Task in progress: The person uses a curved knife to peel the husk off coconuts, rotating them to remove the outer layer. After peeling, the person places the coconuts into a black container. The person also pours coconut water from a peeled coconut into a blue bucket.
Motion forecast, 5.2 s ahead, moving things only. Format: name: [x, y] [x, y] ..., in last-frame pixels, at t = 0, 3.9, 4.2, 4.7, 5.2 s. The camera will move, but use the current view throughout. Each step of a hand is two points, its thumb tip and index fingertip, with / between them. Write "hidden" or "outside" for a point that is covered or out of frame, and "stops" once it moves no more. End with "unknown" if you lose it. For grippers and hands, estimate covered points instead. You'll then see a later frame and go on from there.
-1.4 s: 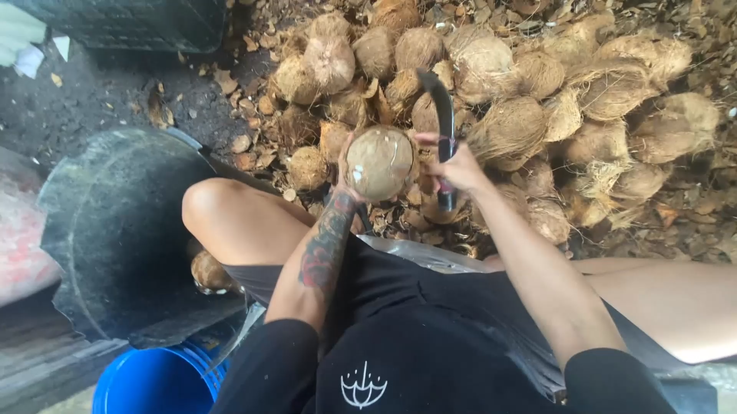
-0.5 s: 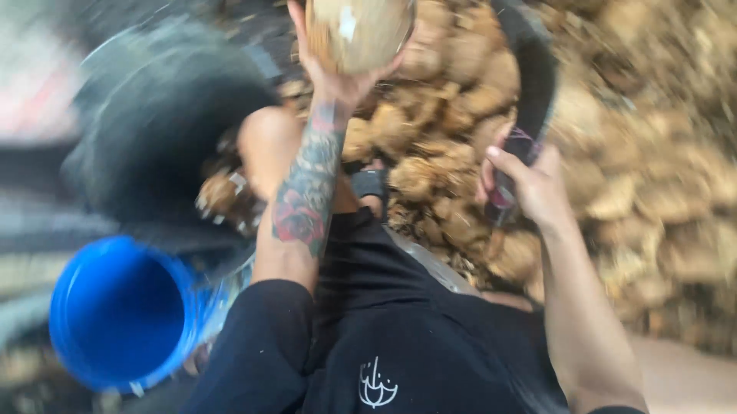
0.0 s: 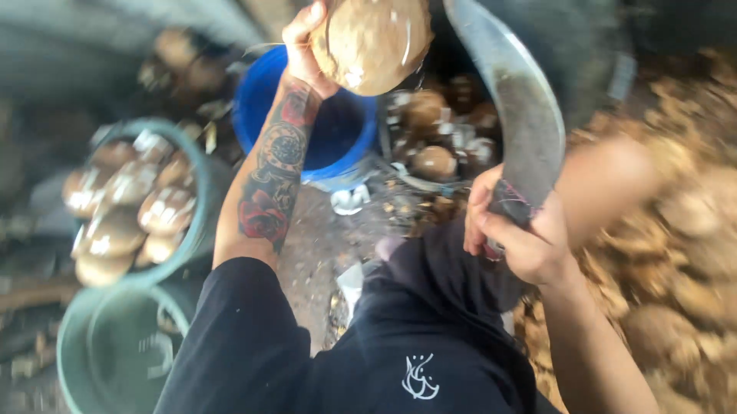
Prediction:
round brown coconut: [371, 41] [256, 79] [261, 79] stops
curved knife: [530, 132] [364, 130] [370, 129] stops
left hand: [322, 12]/outside [262, 93]/[259, 37] [267, 91]/[269, 43] stops
right hand: [478, 209]/[478, 201] [360, 180]/[357, 169] [368, 180]/[354, 161] [370, 179]/[366, 175] [369, 180]/[367, 174]

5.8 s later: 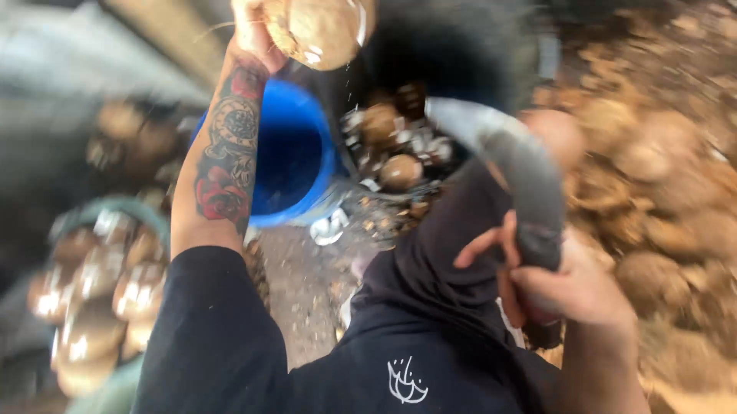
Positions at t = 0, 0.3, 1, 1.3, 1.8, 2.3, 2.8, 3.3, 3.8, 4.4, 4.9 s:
round brown coconut: [320, 23] outside [688, 275] [612, 275] [608, 273] [614, 272] [597, 274] [584, 276] [616, 263] [577, 266] [583, 261]
curved knife: [532, 190] [618, 247] outside outside outside outside [706, 400] [640, 376] [610, 370] [606, 356] [571, 336]
left hand: outside outside [699, 228]/[705, 260] [641, 250]/[617, 268] [641, 255]/[613, 271] [634, 244]/[615, 263] [613, 249]/[602, 262] [606, 246]/[598, 264] [635, 212]/[638, 253] [590, 227]/[589, 247] [614, 234]/[580, 240]
right hand: [499, 253]/[470, 256] [558, 282]/[564, 281] [613, 391]/[631, 402] [637, 388]/[649, 399] [611, 375]/[612, 385] outside [621, 384]/[606, 394] [590, 368]/[575, 367] [570, 371]/[559, 374] [570, 366]/[562, 377] [542, 358]/[541, 365]

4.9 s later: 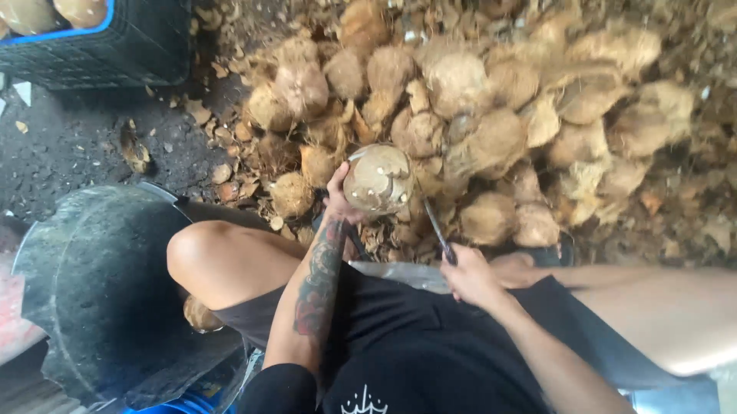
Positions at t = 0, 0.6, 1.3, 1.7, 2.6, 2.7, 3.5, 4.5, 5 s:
round brown coconut: [379, 179] [379, 174] [381, 164] [391, 180] [390, 184] [389, 196] [387, 159] [394, 181] [390, 176]
curved knife: [435, 224] [459, 218] [590, 218] [455, 210] [433, 222] [445, 229] [504, 188] [441, 219] [456, 241]
left hand: [354, 158]/[366, 165] [351, 146]/[379, 145] [352, 146]/[377, 139] [368, 152]/[393, 150] [370, 160]/[385, 161] [369, 161]/[390, 164] [341, 142]/[386, 134] [369, 153]/[393, 154] [354, 155]/[387, 153]
right hand: [445, 260]/[450, 265] [445, 256]/[448, 271] [469, 262]/[475, 278] [447, 249]/[448, 256] [440, 260]/[445, 275] [443, 256]/[449, 278] [465, 253]/[468, 268] [440, 261]/[445, 273] [445, 257]/[451, 274]

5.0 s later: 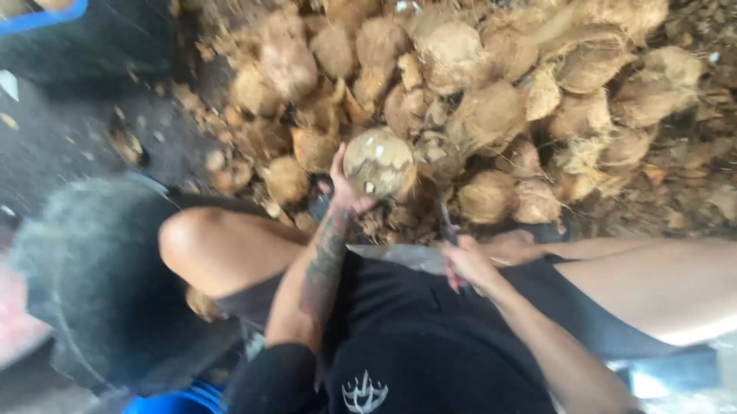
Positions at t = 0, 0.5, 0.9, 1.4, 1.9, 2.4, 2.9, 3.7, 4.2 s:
round brown coconut: [379, 164] [368, 161] [375, 169] [384, 165] [380, 164] [367, 173] [391, 197] [379, 196] [378, 183]
curved knife: [448, 228] [436, 221] [513, 331] [512, 176] [421, 201] [604, 246] [448, 204] [431, 214] [441, 201]
left hand: [341, 144]/[375, 140] [332, 141]/[360, 135] [343, 148]/[369, 147] [345, 139]/[380, 136] [352, 143]/[379, 139] [348, 140]/[367, 142] [380, 171]/[392, 171] [369, 168]/[383, 162] [358, 168]/[377, 154]
right hand: [438, 244]/[444, 261] [431, 241]/[433, 252] [440, 252]/[445, 244] [461, 251]/[463, 261] [439, 248]/[441, 247] [451, 258]/[458, 259] [452, 253]/[453, 237] [458, 260]/[462, 258] [461, 258]/[465, 245]

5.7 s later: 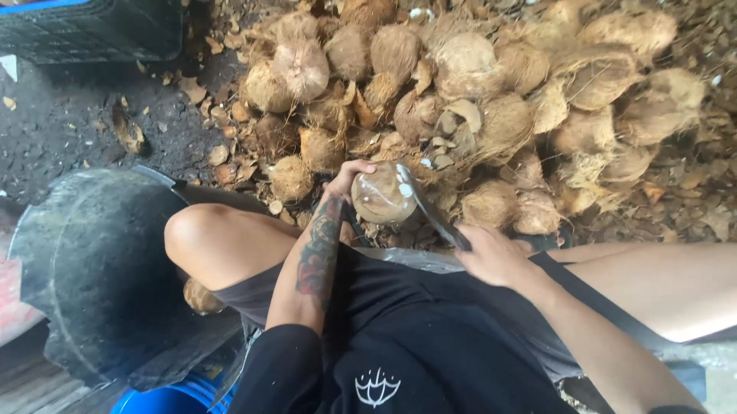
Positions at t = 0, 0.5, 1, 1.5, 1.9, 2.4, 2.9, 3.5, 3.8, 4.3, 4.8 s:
round brown coconut: [385, 193] [392, 165] [384, 172] [388, 163] [379, 163] [377, 155] [372, 149] [373, 134] [370, 147] [374, 143] [325, 110]
curved knife: [431, 210] [505, 186] [429, 207] [442, 191] [445, 190] [430, 200] [409, 196] [466, 161] [522, 55] [526, 49] [524, 76]
left hand: [378, 165]/[393, 168] [361, 144]/[389, 148] [358, 147]/[377, 148] [358, 139]/[374, 140] [343, 132]/[381, 130] [341, 133]/[371, 132] [333, 135]/[364, 136] [333, 125]/[378, 123] [334, 136]/[371, 136] [340, 129]/[372, 129] [284, 107]/[324, 88]
right hand: [458, 253]/[455, 235] [468, 238]/[474, 240] [438, 236]/[442, 253] [439, 238]/[445, 248] [423, 247]/[433, 240] [428, 235]/[429, 238] [427, 239]/[429, 222] [455, 211]/[461, 210] [506, 113]/[523, 102] [484, 101]/[491, 99] [354, 108]/[339, 81]

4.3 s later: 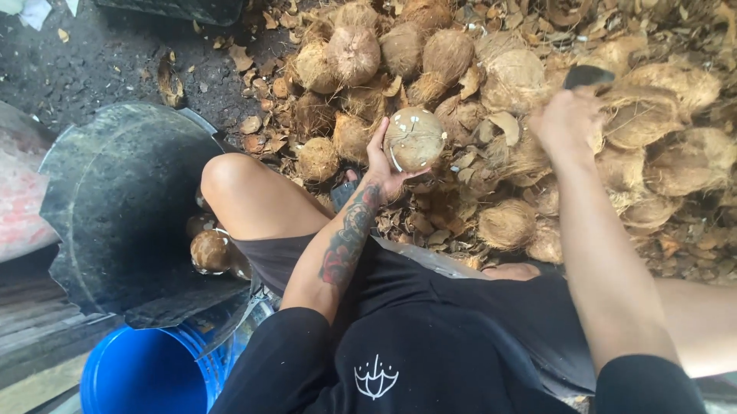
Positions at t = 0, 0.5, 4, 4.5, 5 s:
round brown coconut: [413, 140] [380, 96] [172, 229] [158, 223] hidden
curved knife: [578, 80] [573, 104] [573, 104] [573, 104] [582, 87]
left hand: [386, 120]/[413, 128] [347, 82]/[382, 76] [180, 224]/[159, 231] [79, 108]/[50, 110] [422, 155]/[414, 132]
right hand: [529, 120]/[536, 120] [411, 97]/[402, 69] unknown

